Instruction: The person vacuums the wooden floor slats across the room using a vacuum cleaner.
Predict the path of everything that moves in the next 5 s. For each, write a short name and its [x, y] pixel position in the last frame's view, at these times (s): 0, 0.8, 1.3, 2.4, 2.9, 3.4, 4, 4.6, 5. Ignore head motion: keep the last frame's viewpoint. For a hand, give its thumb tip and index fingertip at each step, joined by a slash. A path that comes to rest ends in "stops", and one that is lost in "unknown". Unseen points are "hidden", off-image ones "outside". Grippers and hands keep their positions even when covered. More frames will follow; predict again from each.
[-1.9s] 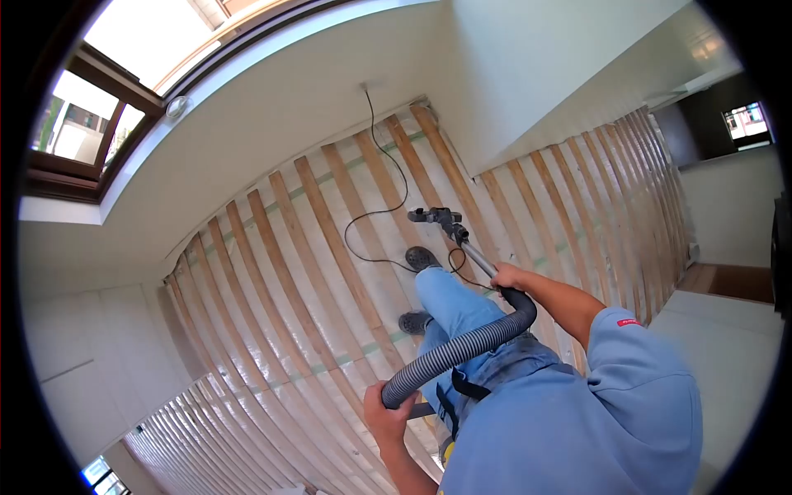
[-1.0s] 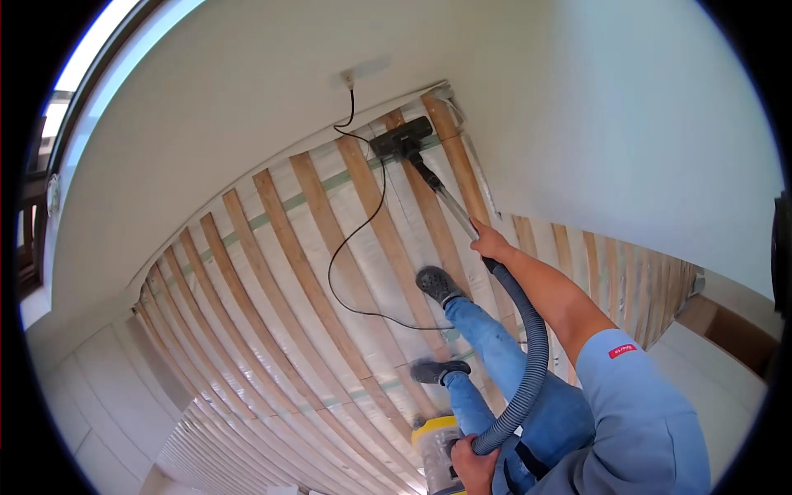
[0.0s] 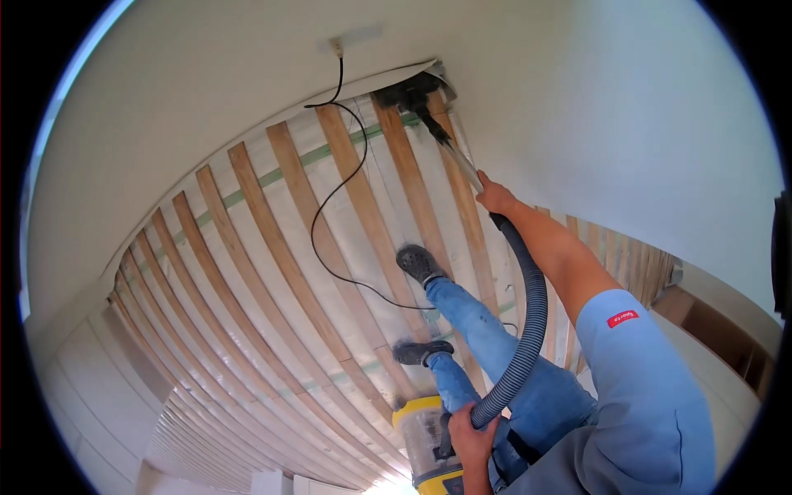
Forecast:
vacuum wand with grey hose and floor nozzle: [465, 168] [466, 347] [399, 343] [305, 285] [291, 249] [368, 366] [337, 412] [322, 415] [250, 362]
left hand: [496, 415]/[471, 404] [455, 479]/[435, 472] [443, 482]/[423, 481] [417, 458]/[397, 463] [467, 444]/[442, 438] outside outside outside outside/[341, 492]
right hand: [480, 196]/[481, 167] [482, 357]/[484, 329] [419, 346]/[421, 320] [329, 298]/[333, 277] [329, 251]/[330, 232] [400, 376]/[402, 352] [352, 420]/[354, 401] [344, 402]/[343, 394] [281, 342]/[283, 334]

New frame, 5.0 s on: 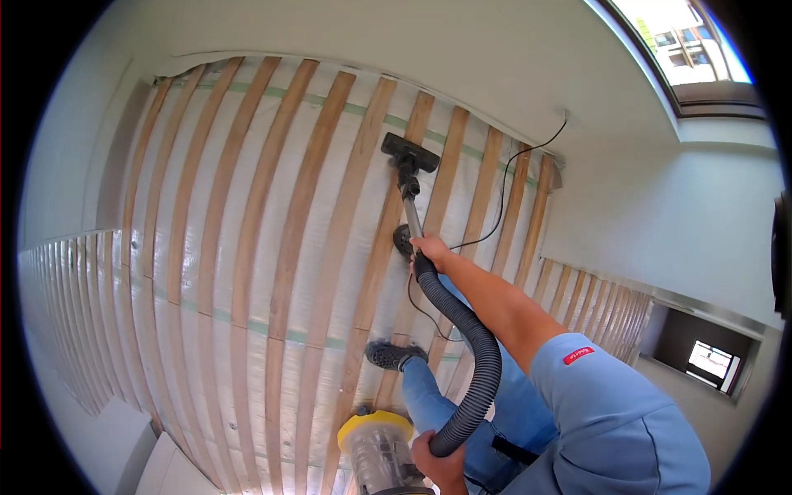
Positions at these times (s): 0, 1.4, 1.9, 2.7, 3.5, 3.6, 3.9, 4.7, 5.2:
vacuum wand with grey hose and floor nozzle: [413, 220] [402, 113] [364, 243] [291, 411] [249, 305] [250, 283] [268, 160] [303, 131] [292, 134]
left hand: [458, 439]/[433, 436] [486, 354]/[453, 357] [419, 469]/[394, 470] outside [367, 490]/[360, 490] [358, 483]/[350, 483] [331, 398]/[321, 403] [341, 339]/[323, 339] [356, 383]/[347, 385]
right hand: [410, 239]/[412, 236] [394, 147]/[401, 144] [370, 273]/[379, 254] [299, 432]/[303, 421] [259, 321]/[268, 311] [261, 300]/[269, 291] [285, 190]/[292, 185] [314, 164]/[323, 157] [292, 164]/[297, 152]

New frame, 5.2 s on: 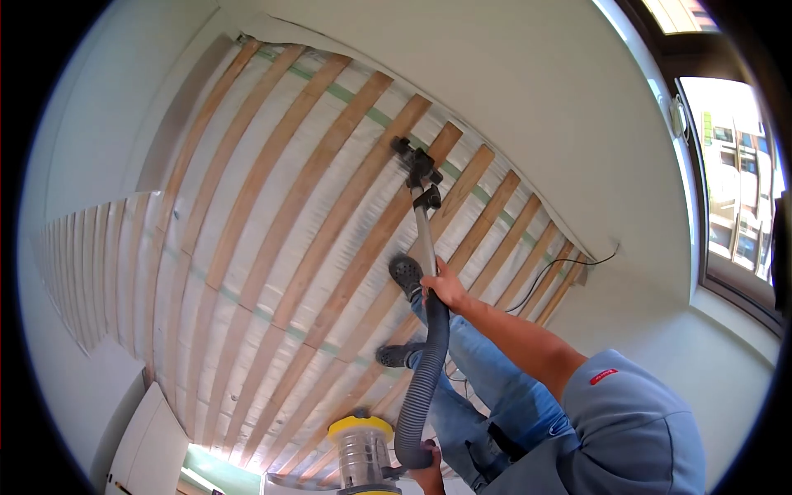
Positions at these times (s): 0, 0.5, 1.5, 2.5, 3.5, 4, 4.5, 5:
vacuum wand with grey hose and floor nozzle: [426, 243] [414, 173] [349, 239] [253, 418] [218, 377] [236, 216] [285, 110] [259, 102]
left hand: [436, 448]/[428, 447] [453, 412]/[433, 414] [401, 446]/[380, 440] outside outside/[334, 493] [297, 447]/[286, 442] [275, 362]/[260, 359] [277, 342]/[267, 347]
right hand: [423, 279]/[423, 260] [413, 202]/[418, 196] [356, 253]/[362, 244] [258, 434]/[266, 421] [223, 391]/[228, 384] [266, 224]/[271, 224] [302, 137]/[309, 138] [277, 125]/[282, 128]

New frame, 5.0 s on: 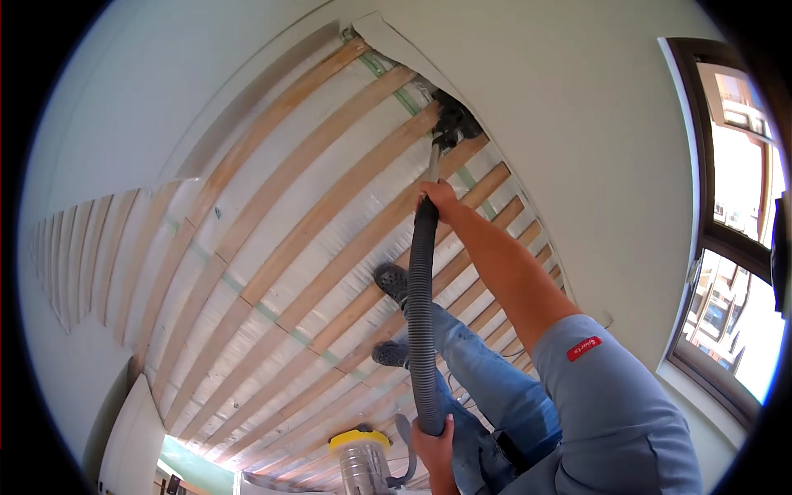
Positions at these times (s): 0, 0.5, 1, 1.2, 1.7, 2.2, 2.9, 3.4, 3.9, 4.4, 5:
vacuum wand with grey hose and floor nozzle: [433, 167] [400, 194] [326, 282] [305, 311] [256, 377] [236, 407] [265, 396] [288, 369] [267, 368] [228, 282] [246, 199]
left hand: [451, 416]/[429, 418] [456, 425]/[438, 417] [418, 462]/[400, 457] [401, 464]/[385, 457] [354, 487]/[341, 480] [339, 491]/[326, 485] [343, 490]/[331, 483] [343, 488]/[329, 479] [326, 487]/[312, 481] [321, 436]/[306, 432] [358, 403]/[337, 392]
right hand: [420, 185]/[423, 188] [403, 209]/[406, 212] [328, 307]/[333, 304] [312, 337]/[318, 327] [274, 394]/[276, 380] [253, 424]/[258, 406] [297, 404]/[291, 382] [339, 360]/[330, 342] [302, 385]/[301, 358] [269, 260]/[261, 252] [309, 163]/[288, 160]

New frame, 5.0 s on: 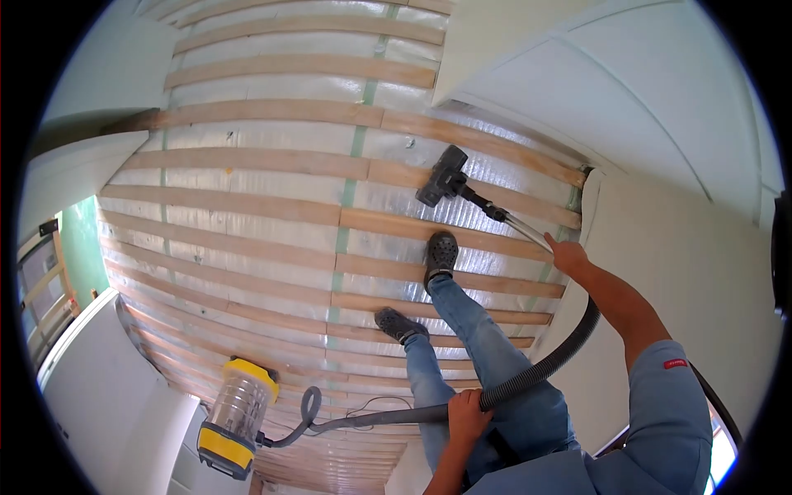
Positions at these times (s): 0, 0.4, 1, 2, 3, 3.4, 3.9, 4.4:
vacuum wand with grey hose and floor nozzle: [528, 233] [444, 193] [411, 202] [443, 225] [565, 240] [581, 213] [587, 201] [550, 193]
left hand: [489, 407]/[482, 393] [497, 405]/[485, 390] [468, 399]/[445, 394] [347, 412]/[317, 417] [502, 345]/[497, 330] [490, 339]/[488, 324] [515, 337]/[512, 320] [494, 375]/[485, 361]
right hand: [558, 258]/[547, 235] [478, 204]/[468, 192] [446, 217]/[433, 196] [419, 229]/[411, 235] [561, 232]/[556, 240] [578, 217]/[572, 221] [580, 202]/[577, 210] [529, 202]/[525, 207]

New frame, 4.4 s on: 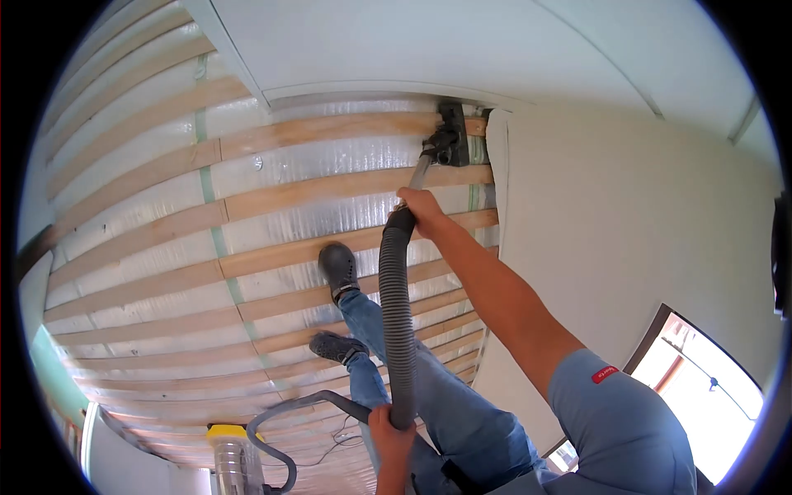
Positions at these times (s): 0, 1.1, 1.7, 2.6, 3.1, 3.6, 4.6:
vacuum wand with grey hose and floor nozzle: [418, 174] [446, 352] [480, 493] outside outside outside outside
left hand: [411, 418]/[394, 409] [439, 494]/[426, 486] outside outside outside outside outside
right hand: [398, 192]/[396, 198] [457, 336]/[461, 320] [497, 408]/[501, 401] outside outside [411, 483]/[409, 476] outside

